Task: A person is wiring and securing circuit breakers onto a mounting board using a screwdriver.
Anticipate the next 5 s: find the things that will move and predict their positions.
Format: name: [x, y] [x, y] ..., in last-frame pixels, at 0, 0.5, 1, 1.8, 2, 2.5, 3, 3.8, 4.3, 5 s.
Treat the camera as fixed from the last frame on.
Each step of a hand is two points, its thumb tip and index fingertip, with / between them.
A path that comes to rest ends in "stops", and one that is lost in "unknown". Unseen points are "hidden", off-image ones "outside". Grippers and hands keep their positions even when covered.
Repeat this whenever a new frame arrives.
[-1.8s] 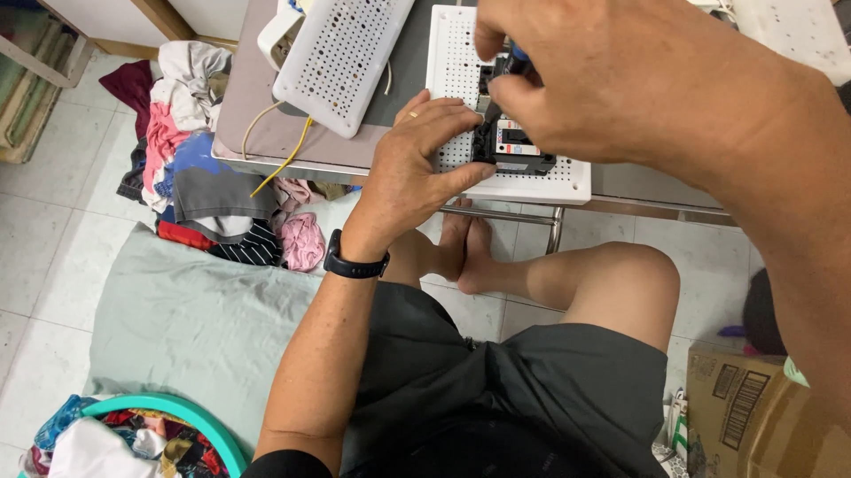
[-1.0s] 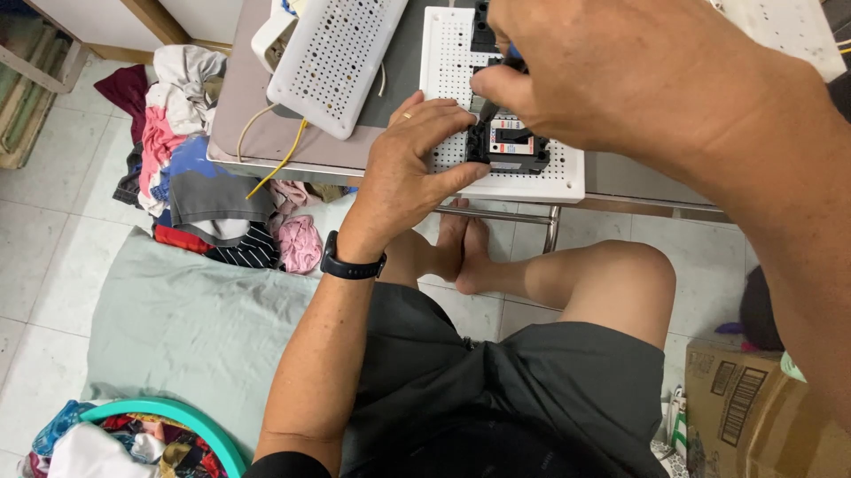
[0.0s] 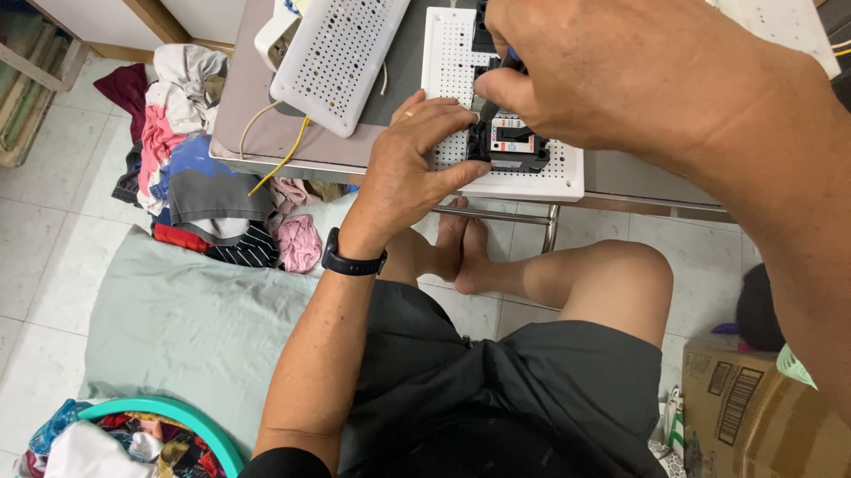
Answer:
black screwdriver with blue cap: [501, 77] [505, 79] [501, 79] [504, 78] [500, 80] [500, 78] [630, 13] [688, 100] [712, 82] [607, 116]
small metal screw: hidden hidden hidden hidden hidden hidden [602, 99] [602, 99] [614, 88] [493, 145]
right hand: [492, 61]/[544, 51] [503, 82]/[523, 56] [534, 50]/[552, 60] [494, 75]/[523, 63] [508, 65]/[542, 64] [494, 61]/[557, 70] outside/[716, 44] [683, 96]/[696, 89] [710, 71]/[726, 71] [598, 93]/[625, 89]

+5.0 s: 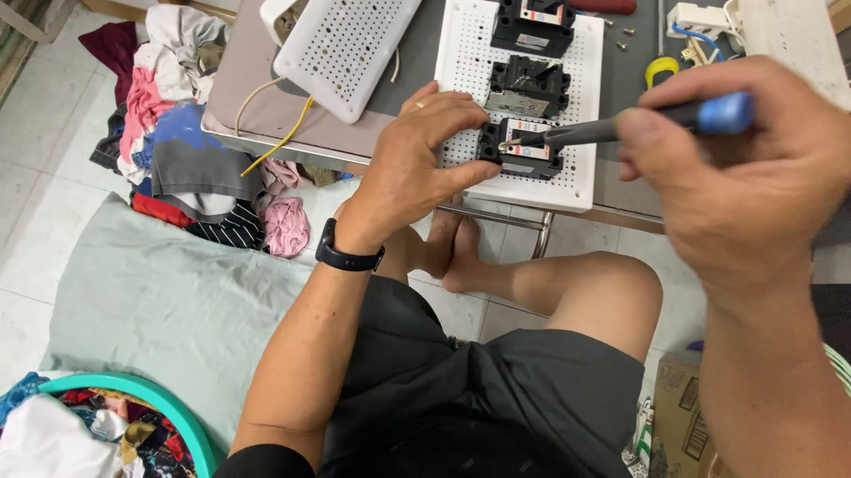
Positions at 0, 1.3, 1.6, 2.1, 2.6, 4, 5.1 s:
black screwdriver with blue cap: [632, 126] [551, 111] [508, 101] [520, 104] [515, 99] [507, 106] hidden
left hand: [498, 167]/[488, 123] [494, 169]/[486, 123] [494, 170]/[486, 123] [493, 170]/[485, 124] [492, 169]/[485, 125] [492, 172]/[485, 127] [537, 147]/[487, 141]
right hand: [625, 102]/[655, 100] [543, 84]/[559, 103] [516, 73]/[507, 75] [510, 122]/[524, 110] [498, 80]/[534, 78] [516, 90]/[481, 57] [504, 72]/[479, 45]

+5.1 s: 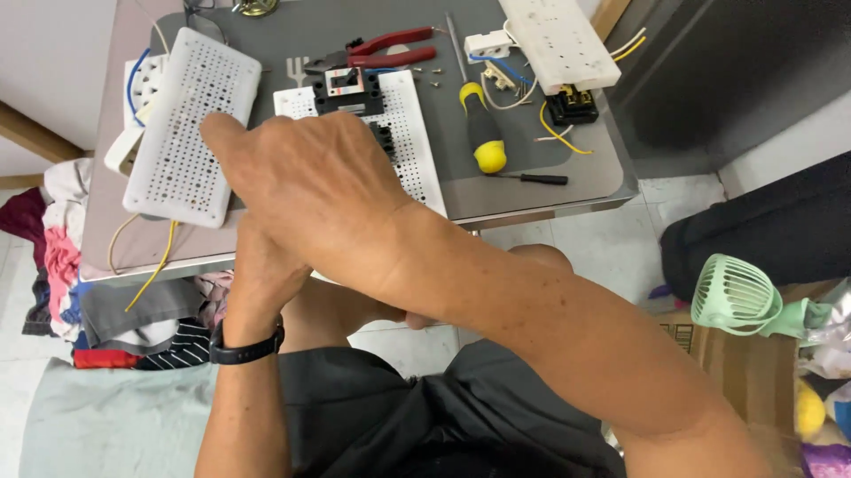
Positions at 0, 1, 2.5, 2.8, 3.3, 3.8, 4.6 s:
black screwdriver with blue cap: hidden [309, 169] [330, 180] [326, 183] [320, 171] [322, 180] [303, 187]
left hand: [372, 202]/[327, 212] [347, 233]/[326, 197] stops
right hand: [291, 165]/[251, 156] [287, 160]/[297, 156] [355, 136]/[375, 156] [311, 161]/[375, 154] [300, 176]/[338, 142] [319, 179]/[335, 156] [291, 174]/[307, 179]

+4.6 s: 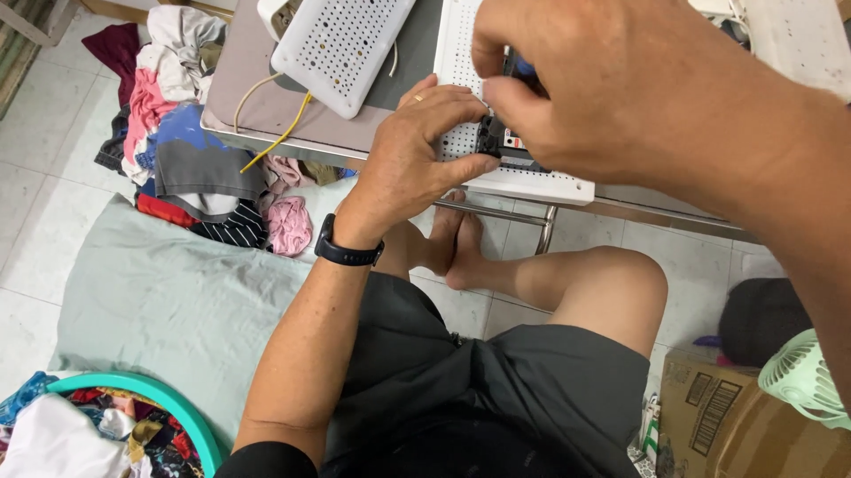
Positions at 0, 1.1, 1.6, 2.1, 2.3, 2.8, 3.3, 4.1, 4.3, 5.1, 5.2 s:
black screwdriver with blue cap: [509, 93] [518, 100] [521, 94] [524, 94] [525, 99] [535, 84] [529, 78] outside outside outside outside
right hand: [505, 73]/[518, 85] [498, 68]/[605, 87] [525, 81]/[555, 64] [511, 99]/[565, 65] [520, 107]/[547, 85] [533, 80]/[567, 57] [521, 72]/[565, 75] outside outside outside outside

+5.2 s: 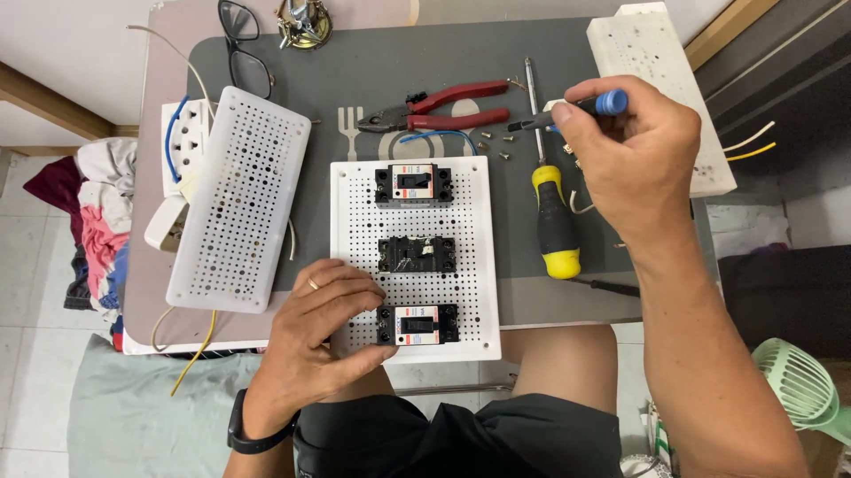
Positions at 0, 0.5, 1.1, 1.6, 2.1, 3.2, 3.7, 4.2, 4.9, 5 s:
black screwdriver with blue cap: [569, 113] [547, 124] [566, 121] [528, 138] [521, 151] [458, 124] [481, 121] [464, 143] [461, 150] [452, 148]
small metal screw: [507, 138] [507, 138] [480, 140] [447, 166] [448, 174] hidden hidden hidden hidden hidden
right hand: [561, 107]/[567, 103] [546, 110]/[560, 118] [568, 100]/[575, 103] [529, 125]/[538, 129] [517, 138]/[529, 150] [463, 109]/[456, 116] [495, 107]/[489, 122] [471, 150]/[458, 140] [482, 154]/[463, 151] [431, 157]/[448, 138]

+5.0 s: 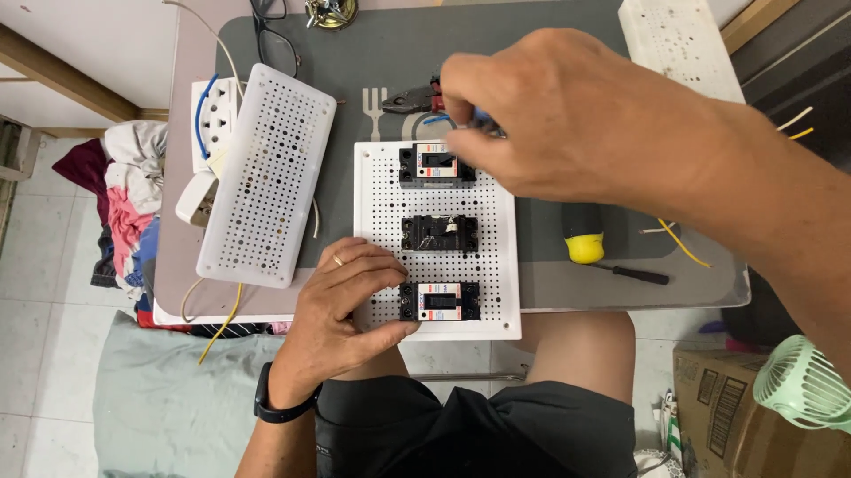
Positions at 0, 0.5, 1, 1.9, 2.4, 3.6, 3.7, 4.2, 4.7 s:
black screwdriver with blue cap: [480, 125] [480, 119] [492, 120] [486, 114] [489, 112] [490, 113] [485, 118] [488, 105] [483, 112]
right hand: [459, 133]/[477, 115] [480, 121]/[454, 109] [508, 120]/[482, 100] [463, 108]/[532, 89] [484, 119]/[512, 73] [492, 111]/[498, 83] [475, 129]/[497, 107] [467, 104]/[555, 84] [493, 114]/[488, 108]

